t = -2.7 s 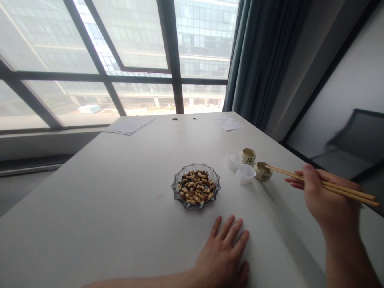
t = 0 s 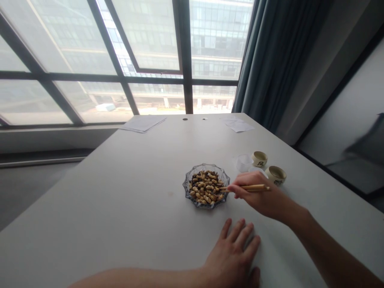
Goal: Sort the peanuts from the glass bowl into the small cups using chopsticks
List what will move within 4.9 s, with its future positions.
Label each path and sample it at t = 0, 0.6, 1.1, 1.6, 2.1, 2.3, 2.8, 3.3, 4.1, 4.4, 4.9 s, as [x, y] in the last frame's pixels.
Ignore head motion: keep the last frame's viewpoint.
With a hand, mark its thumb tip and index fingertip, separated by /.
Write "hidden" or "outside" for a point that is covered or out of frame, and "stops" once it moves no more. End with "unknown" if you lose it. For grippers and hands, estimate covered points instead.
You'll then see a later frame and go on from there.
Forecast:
pair of wooden chopsticks: [245, 189] [261, 189] [357, 194] [369, 200] [244, 173] [231, 175] [239, 182] [251, 181] [252, 190] [251, 196] [255, 195]
small brown peanut: hidden [220, 185] [285, 168] hidden hidden hidden hidden hidden hidden hidden hidden
right hand: [228, 185]/[238, 200] [244, 179]/[245, 194] [342, 173]/[330, 180] [348, 178]/[337, 185] [230, 163]/[236, 180] [219, 166]/[227, 181] [223, 176]/[233, 190] [232, 170]/[234, 184] [238, 180]/[236, 189] [238, 186]/[237, 198] [242, 186]/[239, 196]

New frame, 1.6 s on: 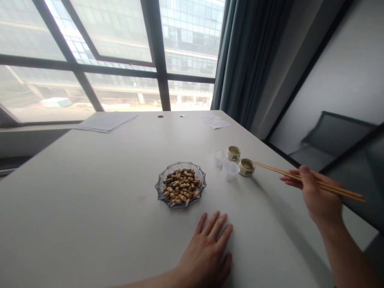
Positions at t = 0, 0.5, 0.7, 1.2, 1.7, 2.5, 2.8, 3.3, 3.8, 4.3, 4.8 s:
pair of wooden chopsticks: [310, 181] [214, 169] [202, 173] [209, 178] [220, 176] [222, 184] [221, 190] [225, 189] [224, 195] [218, 196] [217, 197]
right hand: [296, 165]/[290, 171] [200, 161]/[206, 177] [190, 165]/[198, 179] [194, 175]/[204, 187] [202, 168]/[205, 181] [209, 177]/[209, 185] [209, 182]/[209, 194] [213, 182]/[211, 192] [210, 185]/[212, 200] [204, 190]/[204, 198] [205, 189]/[204, 201]

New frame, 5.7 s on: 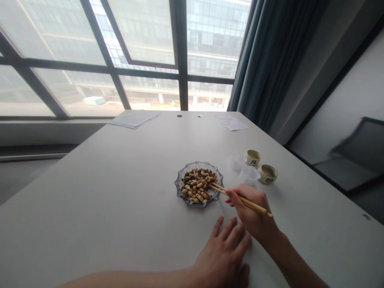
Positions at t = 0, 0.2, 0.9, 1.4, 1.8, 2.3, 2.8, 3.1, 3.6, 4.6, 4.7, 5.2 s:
pair of wooden chopsticks: [241, 199] [240, 199] [301, 190] [327, 181] [279, 188] [251, 195] [252, 198] [247, 198] [250, 199] [336, 182] [328, 183] [263, 198]
right hand: [227, 190]/[226, 200] [226, 189]/[225, 201] [278, 171]/[273, 178] [306, 166]/[307, 174] [264, 175]/[259, 181] [236, 187]/[235, 195] [236, 187]/[235, 195] [232, 188]/[233, 198] [236, 186]/[234, 197] [316, 163]/[313, 173] [309, 162]/[303, 172] [246, 185]/[244, 194]

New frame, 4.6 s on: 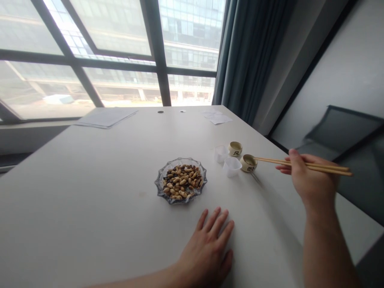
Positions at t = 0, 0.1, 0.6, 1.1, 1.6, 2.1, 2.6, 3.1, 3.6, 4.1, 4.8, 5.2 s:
pair of wooden chopsticks: [302, 165] [296, 167] [240, 188] [222, 196] [258, 177] [292, 164] [241, 185] [222, 191] [231, 188] [299, 163] [275, 172] [219, 198]
small brown peanut: hidden hidden hidden hidden hidden hidden hidden hidden [191, 183] [250, 153] hidden hidden
right hand: [286, 149]/[284, 159] [280, 149]/[276, 159] [224, 177]/[223, 187] [208, 188]/[209, 199] [243, 164]/[241, 169] [280, 152]/[279, 160] [230, 174]/[226, 181] [211, 184]/[210, 191] [219, 178]/[217, 185] [287, 148]/[280, 157] [260, 157]/[256, 163] [207, 195]/[206, 202]

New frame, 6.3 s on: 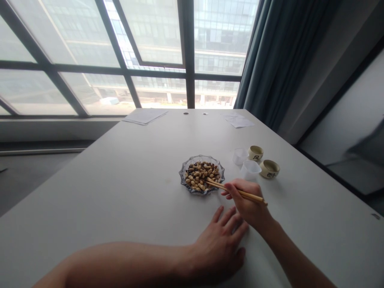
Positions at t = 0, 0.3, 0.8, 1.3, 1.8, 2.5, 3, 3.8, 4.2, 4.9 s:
pair of wooden chopsticks: [236, 191] [246, 188] [319, 173] [328, 177] [238, 192] [236, 191] [286, 175] [314, 174] [302, 173] [300, 173]
right hand: [226, 184]/[223, 195] [235, 179]/[231, 187] [305, 156]/[298, 165] [314, 156]/[301, 166] [226, 187]/[226, 197] [226, 184]/[222, 192] [274, 160]/[268, 166] [299, 159]/[296, 167] [285, 165]/[287, 167] [286, 164]/[285, 166]

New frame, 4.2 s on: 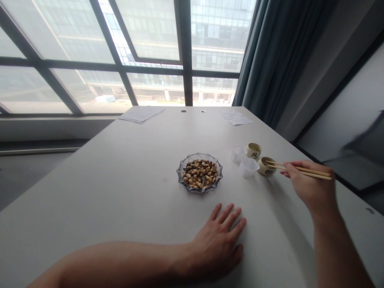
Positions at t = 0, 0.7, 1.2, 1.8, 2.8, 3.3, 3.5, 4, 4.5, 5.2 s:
pair of wooden chopsticks: [299, 170] [298, 170] [262, 181] [232, 188] [243, 187] [239, 187] [242, 187] [241, 187] [238, 187] [236, 185]
right hand: [283, 162]/[285, 164] [284, 161]/[283, 163] [249, 169]/[244, 174] [222, 183]/[220, 188] [230, 177]/[230, 188] [228, 177]/[227, 188] [231, 176]/[228, 186] [227, 179]/[226, 186] [225, 176]/[225, 187] [225, 175]/[224, 185]

